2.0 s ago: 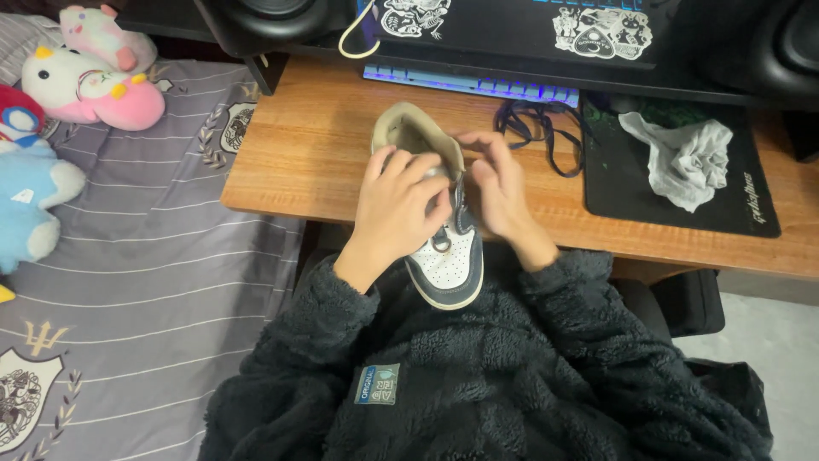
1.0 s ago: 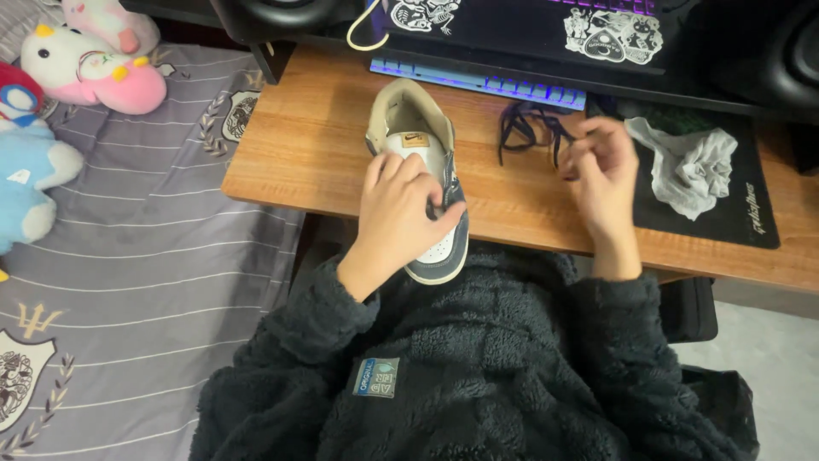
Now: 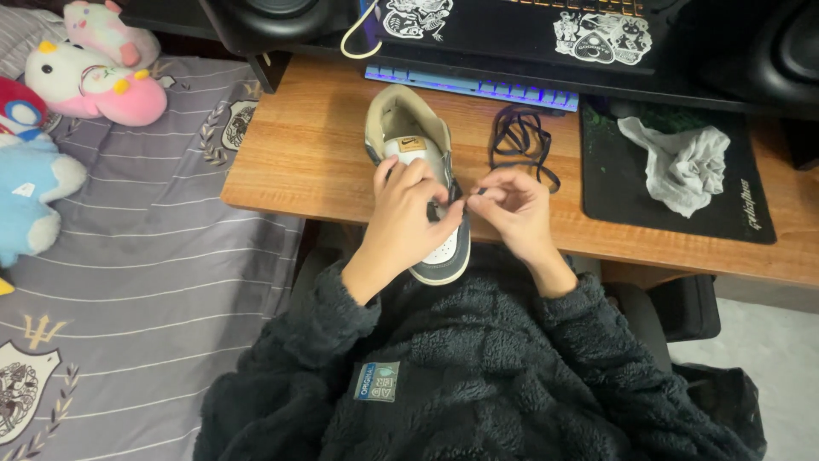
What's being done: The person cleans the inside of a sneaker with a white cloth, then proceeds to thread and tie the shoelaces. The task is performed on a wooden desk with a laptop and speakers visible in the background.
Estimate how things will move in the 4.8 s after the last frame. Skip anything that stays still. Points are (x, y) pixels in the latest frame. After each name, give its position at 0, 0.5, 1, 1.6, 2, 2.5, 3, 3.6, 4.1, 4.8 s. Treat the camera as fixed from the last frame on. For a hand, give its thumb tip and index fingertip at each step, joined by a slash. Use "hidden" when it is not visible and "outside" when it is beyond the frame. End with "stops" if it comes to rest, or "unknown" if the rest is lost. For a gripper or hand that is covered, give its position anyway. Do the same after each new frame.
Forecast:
left hand: (463, 206)/(442, 209) (458, 210)/(443, 211) (452, 211)/(442, 207) stops
right hand: (470, 200)/(481, 180) (464, 204)/(478, 199) (458, 209)/(470, 202) (463, 203)/(471, 194) (454, 206)/(463, 195) (446, 206)/(462, 183) (449, 201)/(464, 203) (446, 197)/(463, 198) (449, 194)/(465, 199) (453, 192)/(467, 202)

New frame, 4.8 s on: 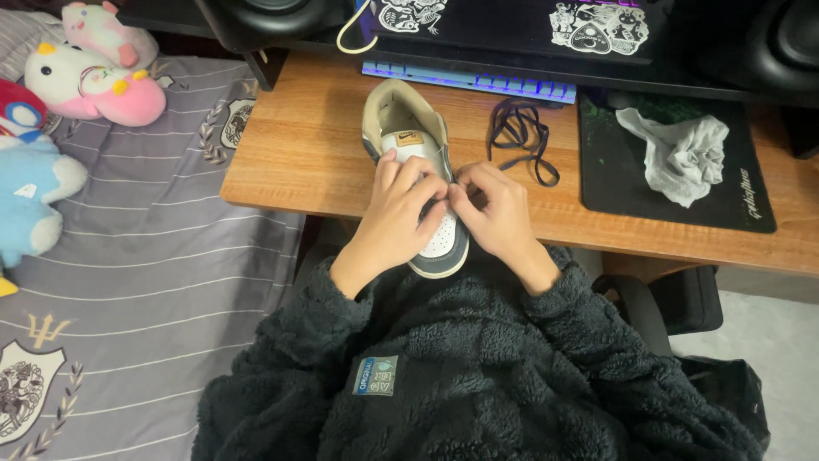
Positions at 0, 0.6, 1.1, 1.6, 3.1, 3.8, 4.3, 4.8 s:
left hand: (445, 207)/(438, 199) (433, 206)/(418, 186) (396, 225)/(392, 195) (447, 220)/(435, 205) (450, 211)/(447, 196) (452, 205)/(444, 200) (427, 214)/(420, 213) (445, 203)/(421, 202)
right hand: (449, 187)/(463, 196) (533, 125)/(525, 131) (493, 153)/(490, 147) (500, 154)/(504, 144) (467, 216)/(468, 222) (457, 206)/(467, 197) (437, 207)/(440, 207) (441, 178)/(443, 176)

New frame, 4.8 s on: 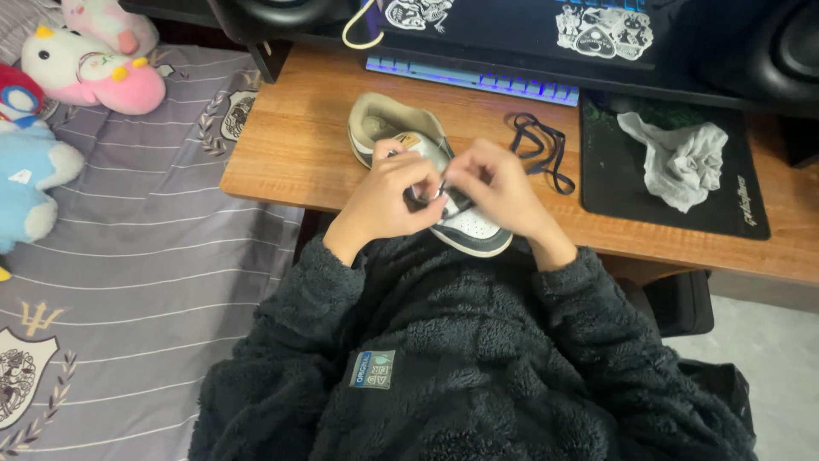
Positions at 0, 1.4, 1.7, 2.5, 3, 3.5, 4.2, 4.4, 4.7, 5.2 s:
navy shoelace: (535, 154) (532, 149) (542, 129) (539, 155) (540, 154) (537, 155) (523, 157) (528, 155) stops
left hand: (450, 201)/(426, 199) (449, 176)/(438, 177) (449, 166)/(444, 173) (460, 156)/(454, 166) (456, 161)/(461, 156) (454, 166)/(457, 155) (452, 167)/(452, 159) (450, 168)/(450, 159) (446, 164)/(445, 156) (444, 157)/(439, 154)
right hand: (446, 175)/(448, 174) (464, 174)/(472, 173) (462, 157)/(463, 163) (459, 164)/(459, 163) (462, 163)/(462, 162) (454, 171)/(457, 171) (448, 181)/(454, 181) stops

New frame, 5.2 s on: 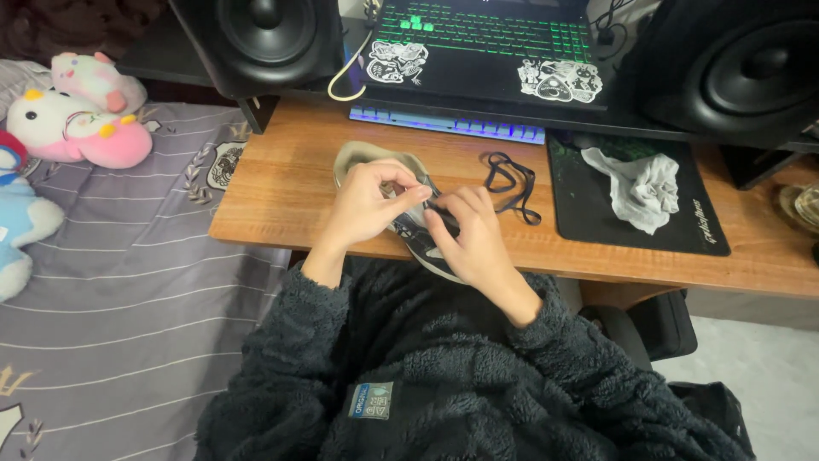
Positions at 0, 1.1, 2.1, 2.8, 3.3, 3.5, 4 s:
navy shoelace: (505, 187) (503, 189) (492, 189) (486, 189) (481, 188) (481, 187) (456, 182)
left hand: (426, 192)/(422, 190) (426, 181)/(421, 183) (442, 212)/(436, 197) (424, 169)/(420, 171) (446, 205)/(431, 190) (440, 202)/(439, 195) (422, 165)/(422, 164)
right hand: (426, 214)/(433, 212) (423, 221)/(433, 205) (447, 206)/(442, 206) (421, 213)/(437, 205) (438, 208)/(436, 213) (442, 205)/(440, 208) (422, 214)/(438, 203)

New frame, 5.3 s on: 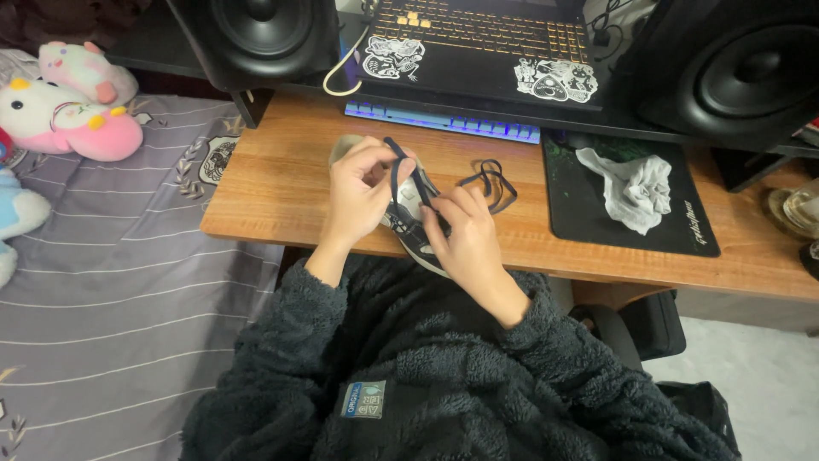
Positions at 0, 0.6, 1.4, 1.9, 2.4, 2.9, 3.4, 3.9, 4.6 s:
white and navy sneaker: (404, 205) (407, 206) (407, 205) (407, 205) (406, 204) (390, 221) stops
navy shoelace: (438, 182) (445, 192) (429, 188) (435, 195) (432, 197) (421, 196) (408, 188) (412, 190) (395, 183)
left hand: (413, 160)/(413, 158) (435, 215)/(437, 196) (422, 169)/(420, 167) (427, 203)/(431, 187) (427, 201)/(431, 198) (411, 205)/(418, 203) (418, 189)/(417, 180) (416, 186)/(420, 183) (414, 172)/(411, 170)
right hand: (422, 208)/(429, 206) (443, 202)/(438, 204) (420, 212)/(433, 194) (441, 204)/(442, 203) (426, 212)/(436, 209) (418, 219)/(423, 216) (412, 196)/(412, 204) (413, 196)/(416, 195) (422, 194)/(424, 196)

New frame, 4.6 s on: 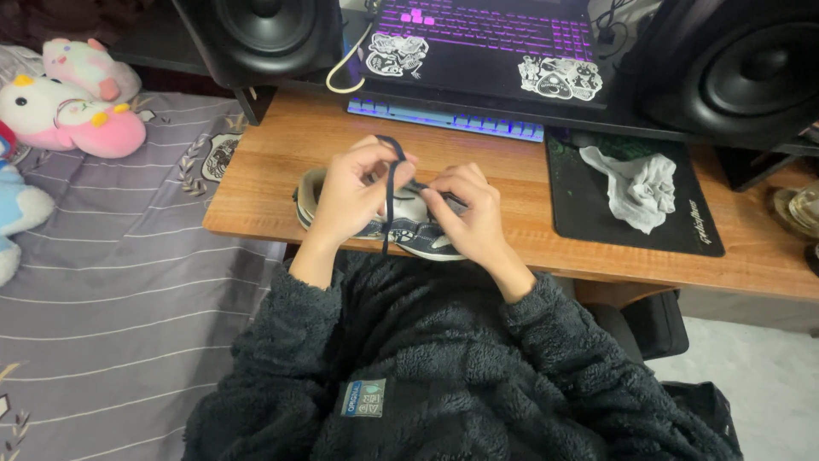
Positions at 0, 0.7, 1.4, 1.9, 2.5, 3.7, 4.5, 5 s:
navy shoelace: (397, 181) (390, 171) (406, 171) (397, 182) (416, 199) (403, 200) (399, 207) (398, 206)
left hand: (416, 170)/(413, 168) (385, 144)/(390, 143) (428, 204)/(434, 181) (401, 160)/(405, 163) (421, 189)/(424, 192) (416, 177)/(418, 185) (419, 184)/(413, 192) (415, 177)/(406, 185)
right hand: (424, 192)/(426, 194) (411, 206)/(421, 183) (430, 192)/(430, 192) (414, 203)/(422, 187) (425, 194)/(427, 193) (416, 201)/(422, 193) (419, 201)/(424, 202) (444, 212)/(437, 198)

